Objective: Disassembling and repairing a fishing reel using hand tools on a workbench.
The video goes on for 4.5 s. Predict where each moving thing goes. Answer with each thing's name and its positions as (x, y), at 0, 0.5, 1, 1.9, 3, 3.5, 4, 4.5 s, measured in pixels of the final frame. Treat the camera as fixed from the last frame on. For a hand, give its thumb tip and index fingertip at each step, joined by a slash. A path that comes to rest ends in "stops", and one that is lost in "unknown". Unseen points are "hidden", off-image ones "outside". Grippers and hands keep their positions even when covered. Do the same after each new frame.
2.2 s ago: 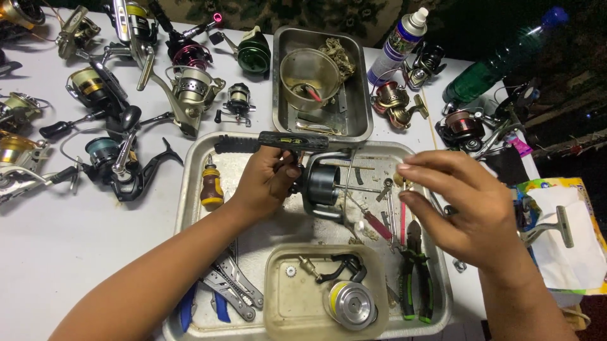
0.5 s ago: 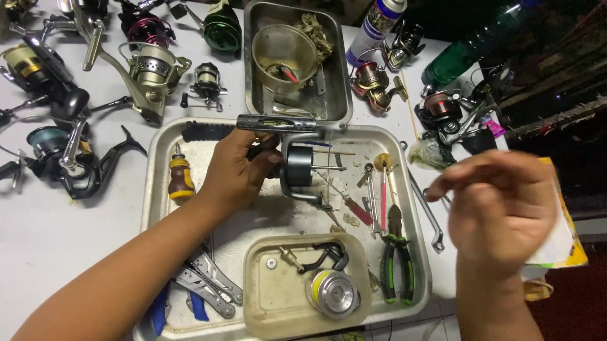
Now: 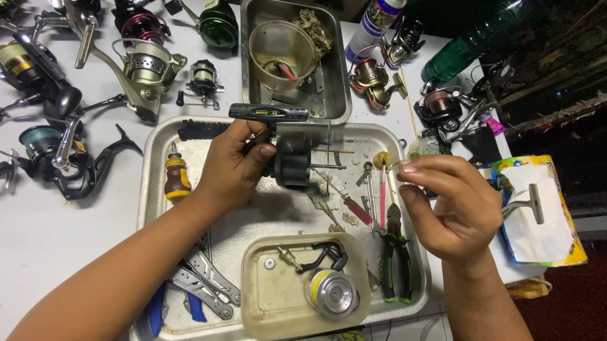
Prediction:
black spinning reel body: (281, 159) (285, 170) (279, 163) (272, 154) (277, 154) (276, 114) (349, 124) (404, 144)
black reel crank handle: (312, 260) (312, 260) (312, 260) (312, 260) (312, 260) (312, 260) (312, 260) (326, 255)
left hand: (270, 147)/(265, 144) (281, 149)/(271, 152) (268, 125)/(268, 138) (255, 120)/(260, 136) (258, 125)/(269, 137) (258, 127)/(267, 105) (335, 150)/(344, 130) (269, 273)/(326, 244)
right hand: (405, 183)/(408, 174) (363, 190)/(356, 176) (330, 181)/(330, 140) (428, 113)/(416, 71) (351, 166)/(345, 152) (374, 155)/(372, 130) (417, 176)/(396, 143) (460, 196)/(467, 186)

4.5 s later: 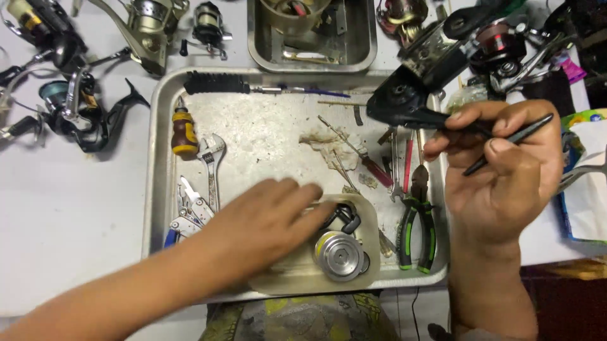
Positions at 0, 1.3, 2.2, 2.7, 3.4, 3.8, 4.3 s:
black spinning reel body: (422, 83) (398, 78) (335, 95) (343, 97) (396, 106) (396, 109) (399, 118)
black reel crank handle: (334, 216) (255, 71) (268, 81) (278, 94) (288, 110) (293, 120) (299, 139)
left hand: (270, 230)/(328, 204) (259, 96)/(267, 81) (267, 104)/(274, 93) (273, 110)/(283, 95) (293, 132)/(299, 120) (299, 139)/(306, 129) (300, 144)/(326, 139)
right hand: (491, 149)/(504, 136) (469, 142)/(474, 129) (395, 159)/(400, 149) (400, 158)/(406, 150) (351, 147)/(356, 135) (351, 152)/(347, 146) (342, 155)/(345, 150)

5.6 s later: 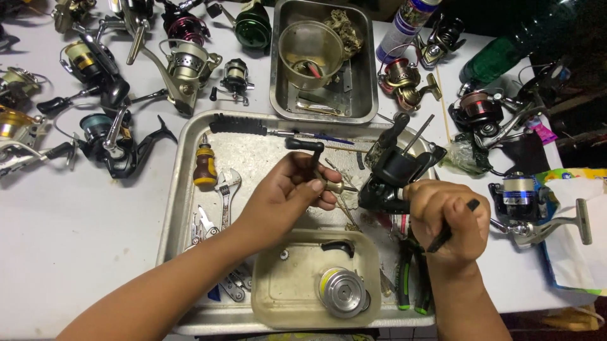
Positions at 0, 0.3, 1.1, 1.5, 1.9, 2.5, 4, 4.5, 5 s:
black spinning reel body: (392, 177) (384, 182) (383, 188) (383, 190) (393, 186) (367, 169) (433, 161) (430, 167) (453, 156)
black reel crank handle: (316, 166) (318, 165) (340, 200) (345, 198) (347, 193) (340, 187) (375, 169) (363, 167) (381, 177)
left hand: (316, 183)/(320, 168) (322, 183)/(326, 174) (320, 208)/(351, 190) (336, 205)/(341, 199) (337, 214)/(343, 188) (334, 208)/(337, 195) (346, 184)/(353, 170) (337, 142)/(345, 134) (340, 207)/(351, 196)
right hand: (450, 194)/(439, 238) (438, 223)/(425, 251) (439, 219)/(433, 245) (426, 220)/(421, 255) (389, 249)/(403, 257) (432, 188)/(407, 225) (526, 241)/(473, 267) (553, 273)/(495, 295) (575, 278)/(508, 291)

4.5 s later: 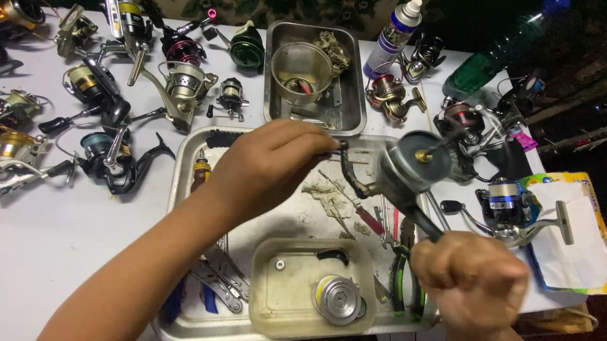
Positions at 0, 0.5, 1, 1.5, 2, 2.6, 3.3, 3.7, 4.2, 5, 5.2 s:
black spinning reel body: (410, 172) (430, 162) (406, 168) (408, 175) (404, 168) (399, 160) (387, 171) (394, 173) (397, 164) (408, 164) (416, 163)
black reel crank handle: (348, 174) (366, 184) (362, 186) (347, 187) (342, 175) (349, 190) (336, 177) (334, 177) (343, 181) (347, 178) (350, 180)
left hand: (324, 152)/(330, 145) (330, 213)/(340, 203) (348, 209)/(351, 199) (315, 181)/(328, 172) (318, 177)/(320, 165) (328, 222)/(335, 219) (325, 174)/(324, 164) (321, 165)/(320, 153) (335, 206)/(336, 189) (341, 205)/(353, 172) (349, 208)/(356, 168)
right hand: (520, 264)/(474, 290) (538, 267)/(487, 286) (485, 240)/(448, 269) (524, 273)/(473, 297) (482, 233)/(448, 264) (474, 219)/(438, 250) (445, 230)/(420, 262) (466, 233)/(433, 265) (488, 234)/(443, 265) (454, 234)/(424, 262) (451, 237)/(420, 266)

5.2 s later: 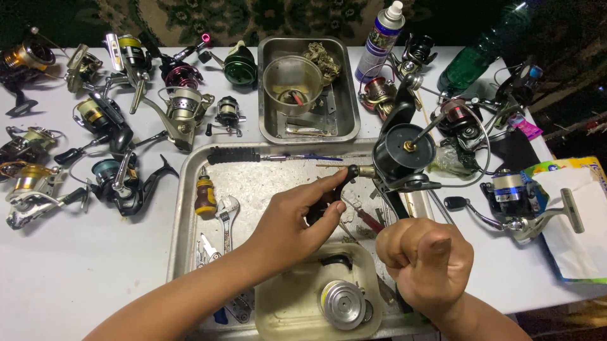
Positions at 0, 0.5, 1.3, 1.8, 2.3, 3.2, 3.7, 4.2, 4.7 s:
black spinning reel body: (400, 163) (392, 167) (390, 161) (333, 163) (270, 173) (263, 180) (259, 176) (257, 179) (287, 189)
black reel crank handle: (341, 184) (338, 183) (343, 191) (301, 211) (246, 231) (231, 230) (225, 232) (225, 232) (260, 243)
left hand: (342, 211)/(346, 172) (336, 202)/(343, 174) (324, 228)/(345, 173) (302, 192)/(308, 142) (276, 179)/(285, 156) (234, 164)/(273, 156) (224, 160)/(266, 152) (226, 167)/(268, 158) (292, 191)/(292, 156)
right hand: (437, 233)/(414, 264) (412, 250)/(396, 272) (444, 226)/(420, 256) (398, 195)/(391, 240) (272, 256)/(266, 210) (364, 267)/(361, 251) (387, 277)/(382, 265) (376, 248)/(376, 232) (306, 257)/(300, 253)

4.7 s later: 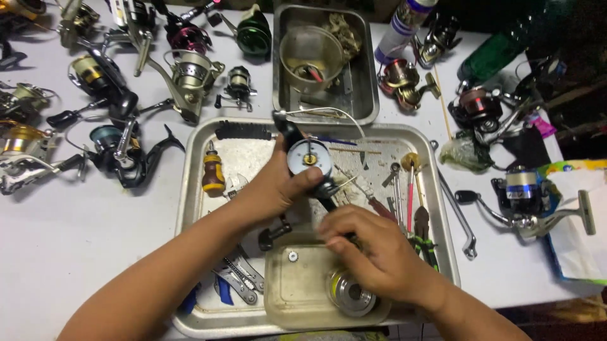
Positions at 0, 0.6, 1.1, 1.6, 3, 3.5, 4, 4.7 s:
black spinning reel body: (311, 170) (383, 156) (386, 169) (420, 160) (415, 163) (411, 169) (394, 174) (402, 172)
black reel crank handle: (280, 225) (347, 186) (356, 185) (358, 178) (371, 201) (361, 209) (347, 303) hidden
left hand: (321, 173)/(311, 136) (343, 254)/(353, 212) (342, 186)/(348, 168) (320, 197)/(330, 186) (362, 245)/(365, 234) (363, 243)/(356, 238) (345, 321)/(343, 309) (324, 272)/(345, 261)
right hand: (333, 243)/(323, 238) (460, 197)/(435, 233) (456, 210)/(437, 248) (525, 218)/(485, 258) (499, 231)/(466, 267) (509, 237)/(468, 272) (479, 227)/(449, 267) (496, 219)/(470, 259)

